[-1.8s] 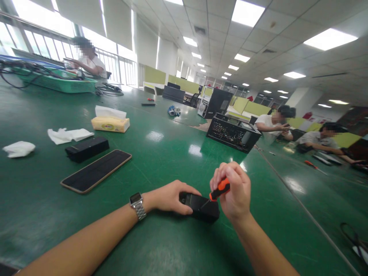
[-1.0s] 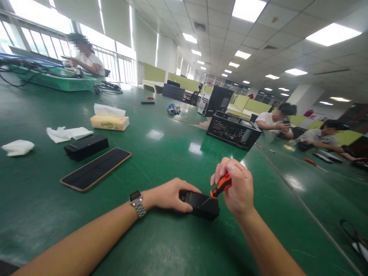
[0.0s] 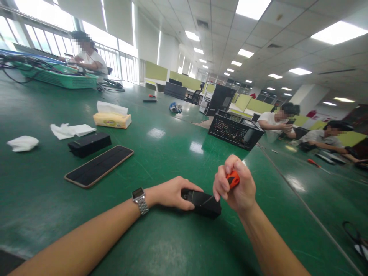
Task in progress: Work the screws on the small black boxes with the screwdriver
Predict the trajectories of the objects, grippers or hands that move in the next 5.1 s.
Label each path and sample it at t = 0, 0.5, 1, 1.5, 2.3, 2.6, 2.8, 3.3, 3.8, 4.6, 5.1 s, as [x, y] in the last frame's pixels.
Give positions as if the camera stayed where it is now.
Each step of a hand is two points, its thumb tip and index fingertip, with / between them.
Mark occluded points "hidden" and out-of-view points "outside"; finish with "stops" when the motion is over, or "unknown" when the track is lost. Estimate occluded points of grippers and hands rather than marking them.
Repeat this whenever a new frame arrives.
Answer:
orange and black screwdriver: [226, 184] [218, 190] [222, 190] [221, 188] [214, 189] [216, 188] [222, 190] [226, 196] [234, 182] [225, 208] [225, 207]
left hand: [193, 210]/[204, 197] [192, 210]/[205, 197] [193, 210]/[205, 196] [194, 210]/[205, 196] [192, 210]/[205, 197] [193, 210]/[204, 198] [193, 210]/[205, 197] [193, 210]/[204, 199] [198, 214]/[207, 194] [201, 200]/[203, 192] [200, 200]/[206, 188]
right hand: [235, 161]/[229, 173] [225, 168]/[229, 176] [232, 165]/[232, 173] [230, 166]/[231, 176] [229, 172]/[218, 178] [233, 168]/[224, 178] [239, 166]/[235, 185] [229, 185]/[230, 191] [260, 165]/[243, 176] [226, 204]/[223, 205] [237, 192]/[236, 192]

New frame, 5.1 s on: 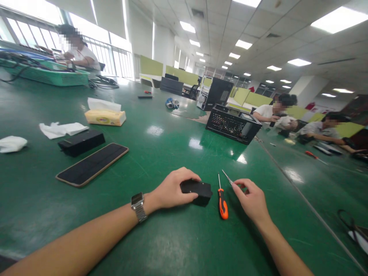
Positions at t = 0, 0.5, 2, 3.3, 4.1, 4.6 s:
small black box: [196, 191] [197, 191] [196, 184] [195, 188] [198, 196] [197, 199]
thin clear-handled tester screwdriver: [232, 182] [231, 187] [232, 179] [234, 187] [237, 191] [234, 194]
left hand: [196, 195]/[202, 183] [199, 195]/[202, 184] [195, 187]/[195, 181] [195, 194]/[195, 187] [196, 201]/[196, 194] [195, 204]/[197, 197]
right hand: [234, 185]/[233, 185] [232, 191]/[231, 188] [244, 183]/[245, 179] [250, 185]/[250, 177] [253, 187]/[253, 177] [249, 191]/[248, 180]

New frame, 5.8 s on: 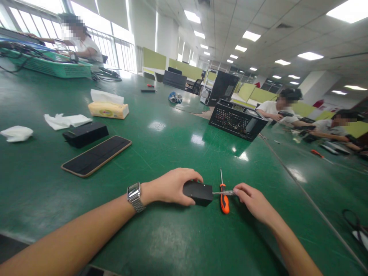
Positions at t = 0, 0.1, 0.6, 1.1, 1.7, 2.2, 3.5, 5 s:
small black box: [198, 192] [198, 193] [199, 192] [199, 191] [199, 192] [201, 190] [183, 159] hidden
thin clear-handled tester screwdriver: [229, 192] [228, 193] [224, 195] [224, 196] [223, 193] [224, 198] [236, 179] [235, 177]
left hand: [194, 205]/[204, 185] [194, 204]/[203, 186] [196, 204]/[204, 185] [196, 204]/[206, 182] [196, 204]/[207, 179] [198, 204]/[208, 179] [184, 167]/[189, 150] unknown
right hand: [235, 189]/[233, 194] [233, 190]/[231, 194] [225, 198]/[225, 198] [224, 198]/[223, 198] [224, 195]/[223, 198] [216, 199]/[217, 202] [240, 181]/[241, 187] [234, 179]/[237, 175]

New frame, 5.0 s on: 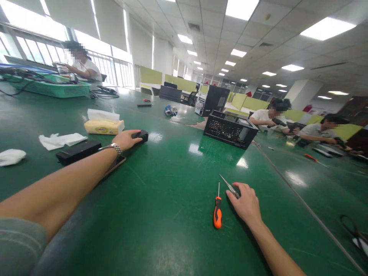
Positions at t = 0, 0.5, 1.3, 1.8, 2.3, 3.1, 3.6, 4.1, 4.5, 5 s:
right hand: [230, 190]/[232, 186] [229, 190]/[231, 186] [227, 190]/[227, 186] [228, 189]/[228, 186] [228, 189]/[228, 184] [228, 189]/[228, 185] [228, 188]/[228, 185] [229, 189]/[228, 185] [230, 190]/[230, 187] [226, 190]/[226, 192]

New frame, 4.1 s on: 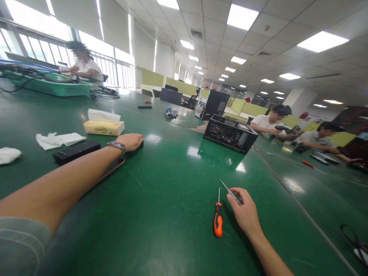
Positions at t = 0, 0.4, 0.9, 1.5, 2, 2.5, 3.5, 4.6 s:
small black box: [76, 153] [76, 153] [76, 153] [122, 136] [211, 221] [210, 221] [208, 216] [207, 216]
orange and black screwdriver: [219, 215] [219, 215] [219, 215] [213, 201] [257, 188] [236, 188] stops
thin clear-handled tester screwdriver: [231, 193] [232, 195] [233, 194] [238, 198] stops
right hand: [230, 195]/[229, 191] [231, 197]/[231, 193] [227, 196]/[227, 198] [214, 207]/[207, 204] [261, 169]/[254, 177] [234, 170]/[236, 183] [244, 172]/[231, 173] [236, 173]/[235, 178]

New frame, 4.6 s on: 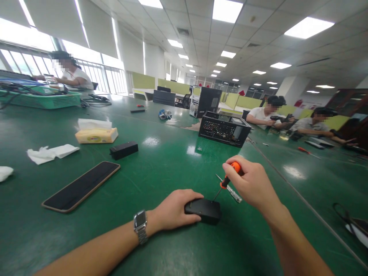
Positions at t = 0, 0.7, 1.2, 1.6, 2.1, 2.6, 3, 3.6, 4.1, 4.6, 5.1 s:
orange and black screwdriver: [227, 179] [226, 179] [228, 181] [220, 187] [220, 194] [221, 192] [222, 192] [221, 192] [230, 181] [244, 189] [246, 194]
thin clear-handled tester screwdriver: [231, 191] [231, 191] [231, 191] [231, 191] [231, 191] [231, 191] [231, 191] [231, 191] [231, 191] [231, 191] [241, 186]
left hand: [201, 221]/[205, 201] [202, 221]/[205, 201] [202, 221]/[205, 201] [201, 221]/[206, 201] [201, 220]/[206, 202] [202, 221]/[206, 201] [202, 221]/[206, 202] [202, 220]/[206, 201] [202, 220]/[206, 201] [202, 217]/[206, 201] [200, 212]/[203, 199]
right hand: [225, 166]/[225, 171] [227, 165]/[229, 171] [233, 171]/[231, 175] [225, 176]/[224, 180] [220, 181]/[223, 184] [226, 180]/[229, 184] [226, 180]/[228, 185] [221, 183]/[224, 183] [236, 174]/[233, 176] [247, 194]/[246, 191] [250, 183]/[250, 184]

